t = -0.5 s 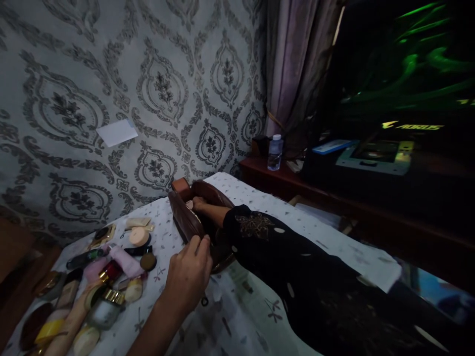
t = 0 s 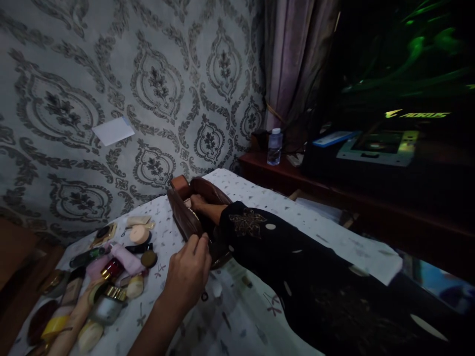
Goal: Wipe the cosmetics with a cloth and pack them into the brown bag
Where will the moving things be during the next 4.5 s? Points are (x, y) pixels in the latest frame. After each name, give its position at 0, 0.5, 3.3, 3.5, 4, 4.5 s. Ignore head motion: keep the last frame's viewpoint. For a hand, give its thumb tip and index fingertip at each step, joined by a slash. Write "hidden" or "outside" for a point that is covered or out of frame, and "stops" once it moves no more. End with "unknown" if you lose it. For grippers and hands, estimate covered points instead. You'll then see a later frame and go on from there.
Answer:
white cloth: hidden (200, 261) (163, 296) (150, 289) (37, 277) (65, 294)
left hand: (202, 248)/(207, 235) (197, 256)/(202, 238) (166, 287)/(165, 287) (152, 285)/(154, 283) (46, 275)/(47, 275) unknown
right hand: (178, 194)/(181, 188) (170, 170)/(171, 167) outside outside (133, 345)/outside (145, 326)/(126, 329)

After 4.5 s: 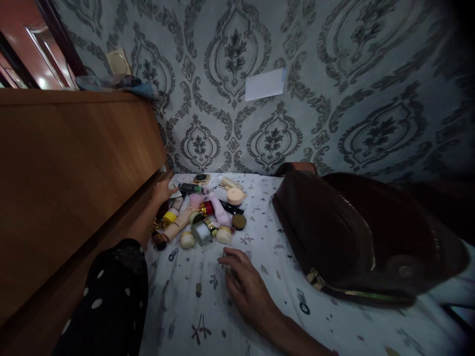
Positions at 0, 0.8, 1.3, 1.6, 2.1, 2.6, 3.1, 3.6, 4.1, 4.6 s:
white cloth: (183, 203) (230, 274) (222, 277) (214, 274) (213, 257) (213, 279) (255, 286) (250, 284) (236, 280) (231, 283)
amber jar with gold lid: hidden (234, 266) (236, 270) (231, 272) (233, 278) (232, 272) (235, 272) (238, 272) (240, 272) (235, 268)
right hand: (232, 274)/(218, 262) (230, 292)/(228, 259) (229, 289)/(229, 260) (226, 292)/(229, 258) (233, 300)/(232, 270) (228, 295)/(231, 259) (235, 294)/(236, 270) (236, 291)/(232, 265) (232, 296)/(230, 261) (234, 294)/(230, 260)

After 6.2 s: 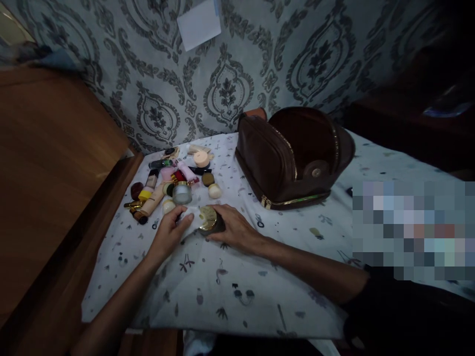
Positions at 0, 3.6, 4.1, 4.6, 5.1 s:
white cloth: (190, 221) hidden (201, 232) (213, 237) (204, 232)
amber jar with gold lid: (211, 221) (219, 231) (220, 226) stops
right hand: (206, 239)/(204, 208) (214, 252)/(209, 219) (215, 244)/(212, 216) (218, 239)/(213, 215) (216, 245)/(211, 217)

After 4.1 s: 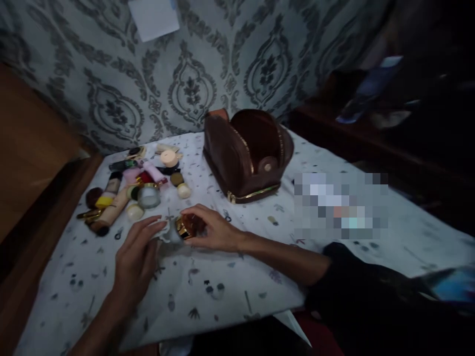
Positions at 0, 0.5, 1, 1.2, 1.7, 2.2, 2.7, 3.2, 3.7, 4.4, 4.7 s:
white cloth: (166, 235) (179, 238) (170, 235) (169, 234) (173, 234) (163, 233) (153, 223) (162, 226) (166, 228) stops
left hand: (154, 237)/(167, 226) (174, 244)/(183, 225) (163, 224)/(169, 216) (165, 222)/(170, 218) (184, 244)/(175, 212) (167, 250)/(171, 213) (153, 217)/(156, 207) (172, 231)/(168, 211) (177, 238)/(171, 212) stops
right hand: (182, 246)/(179, 217) (186, 240)/(180, 216) (183, 246)/(177, 218) (184, 244)/(177, 217) (184, 238)/(178, 213) (184, 238)/(176, 213) (184, 238)/(175, 214) (184, 238)/(175, 213) (183, 236)/(176, 210) stops

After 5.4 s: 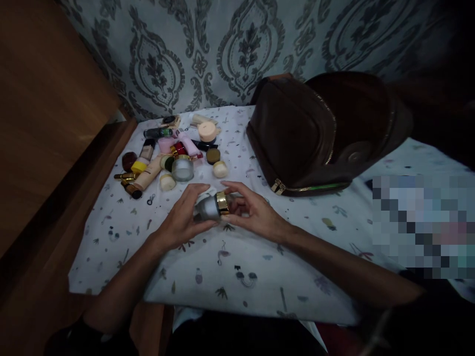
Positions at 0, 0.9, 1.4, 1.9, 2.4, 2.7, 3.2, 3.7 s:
white cloth: (206, 205) (205, 205) (206, 207) (204, 205) (207, 207) (206, 204) (209, 204) (217, 197)
amber jar with gold lid: (226, 203) (226, 205) (226, 204) (224, 204) (227, 203) (225, 201) (227, 201) (233, 192)
left hand: (216, 222)/(211, 188) (216, 222)/(211, 189) (216, 224)/(213, 189) (215, 221)/(210, 188) (216, 225)/(213, 189) (214, 219)/(210, 186) (215, 219)/(214, 186) (212, 216)/(230, 203)
right hand: (222, 216)/(219, 189) (220, 222)/(218, 190) (220, 219)/(219, 196) (221, 220)/(217, 191) (222, 214)/(218, 194) (222, 214)/(218, 190) (222, 214)/(218, 188) (226, 195)/(223, 186)

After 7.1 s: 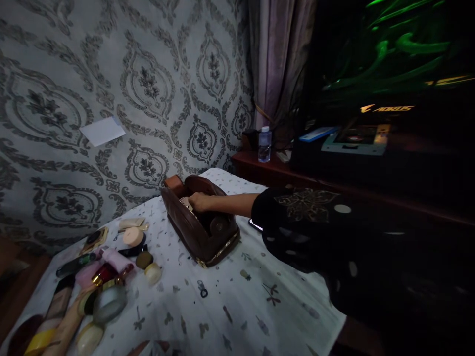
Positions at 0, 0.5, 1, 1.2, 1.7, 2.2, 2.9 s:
white cloth: (154, 349) (152, 355) outside outside outside outside outside
frosted jar with gold lid: (109, 301) (109, 301) (109, 301) (109, 301) (109, 301) (98, 313) (113, 328)
left hand: (120, 265)/(124, 247) (118, 277)/(125, 259) outside/(151, 342) outside/(160, 350) outside/(155, 353) outside outside
right hand: (188, 212)/(189, 207) (183, 204)/(187, 199) unknown

